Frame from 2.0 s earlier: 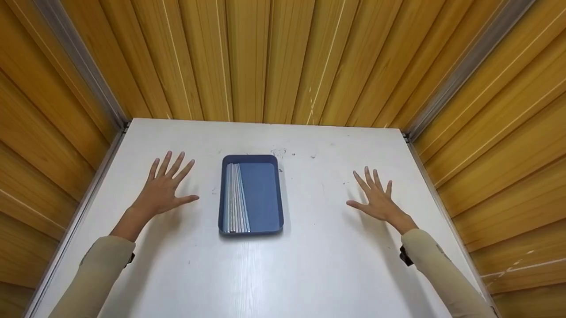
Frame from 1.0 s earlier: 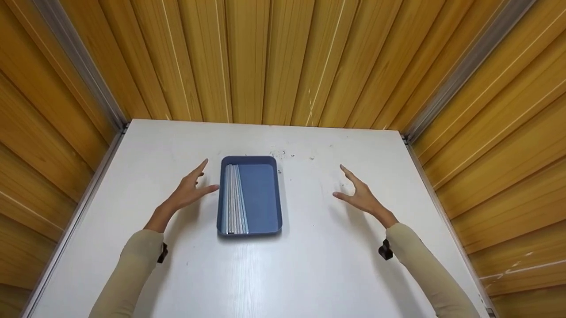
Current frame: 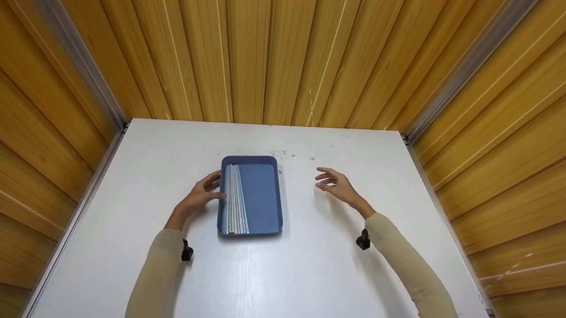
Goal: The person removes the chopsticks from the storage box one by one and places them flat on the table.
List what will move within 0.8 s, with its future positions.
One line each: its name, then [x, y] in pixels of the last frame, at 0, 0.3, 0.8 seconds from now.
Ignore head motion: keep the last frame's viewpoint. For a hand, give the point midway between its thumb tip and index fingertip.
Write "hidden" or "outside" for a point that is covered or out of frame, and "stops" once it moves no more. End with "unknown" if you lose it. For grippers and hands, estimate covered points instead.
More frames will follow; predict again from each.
right hand: [321, 180] [311, 178] [294, 171]

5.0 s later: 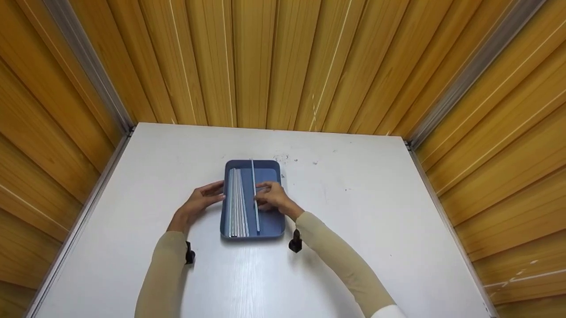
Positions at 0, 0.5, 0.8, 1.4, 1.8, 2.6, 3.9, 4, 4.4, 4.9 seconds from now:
light blue chopstick: [256, 196] [259, 192] [271, 188] [302, 186] [300, 192] [298, 199] stops
right hand: [259, 196] [264, 194] [276, 191] [306, 189] [306, 194] [303, 200] [295, 190] [289, 188] [265, 195] [253, 207]

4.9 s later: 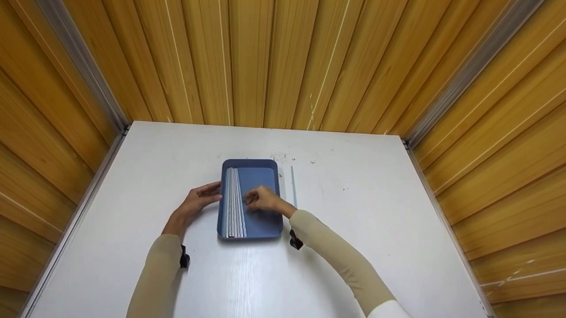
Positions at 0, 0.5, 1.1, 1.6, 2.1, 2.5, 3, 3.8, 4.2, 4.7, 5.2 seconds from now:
light blue chopstick: [241, 202] [241, 202] [244, 202] [248, 199] [251, 190] [259, 187] [272, 187] [306, 191] [308, 198] stops
right hand: [250, 207] [247, 208] [248, 207] [254, 205] [257, 197] [266, 195] [279, 195] [311, 198] [313, 204] stops

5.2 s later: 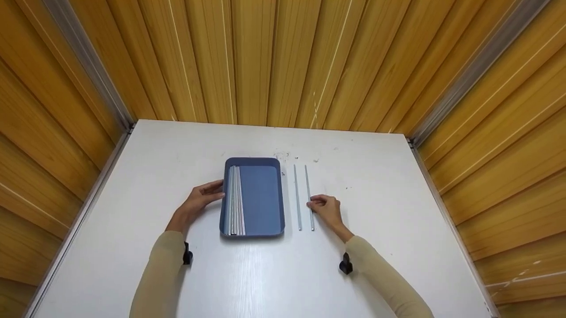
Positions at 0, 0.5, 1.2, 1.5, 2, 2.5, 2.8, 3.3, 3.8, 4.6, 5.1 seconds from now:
right hand: [314, 204] [314, 201] [274, 181] [263, 182] [251, 190] [249, 205] [247, 207] [247, 211] [249, 211] [250, 209] [256, 207]

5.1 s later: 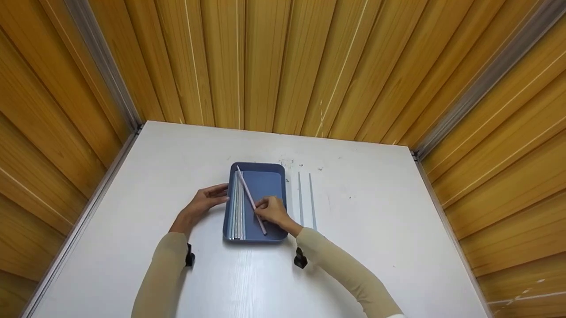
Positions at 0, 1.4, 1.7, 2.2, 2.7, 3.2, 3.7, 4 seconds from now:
pale pink chopstick: [251, 201] [276, 194] [289, 191] [311, 190] [325, 195] [326, 201] stops
right hand: [259, 212] [282, 203] [295, 201] [317, 200] [331, 205] [332, 211] stops

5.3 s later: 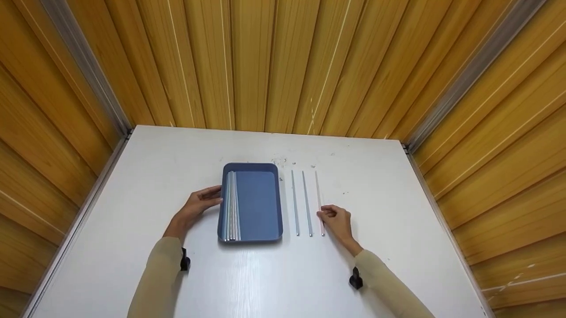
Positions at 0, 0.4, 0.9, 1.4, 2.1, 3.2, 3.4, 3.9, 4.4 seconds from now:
right hand: [324, 214] [324, 212] [307, 195] [277, 192] [255, 200] [245, 216] stops

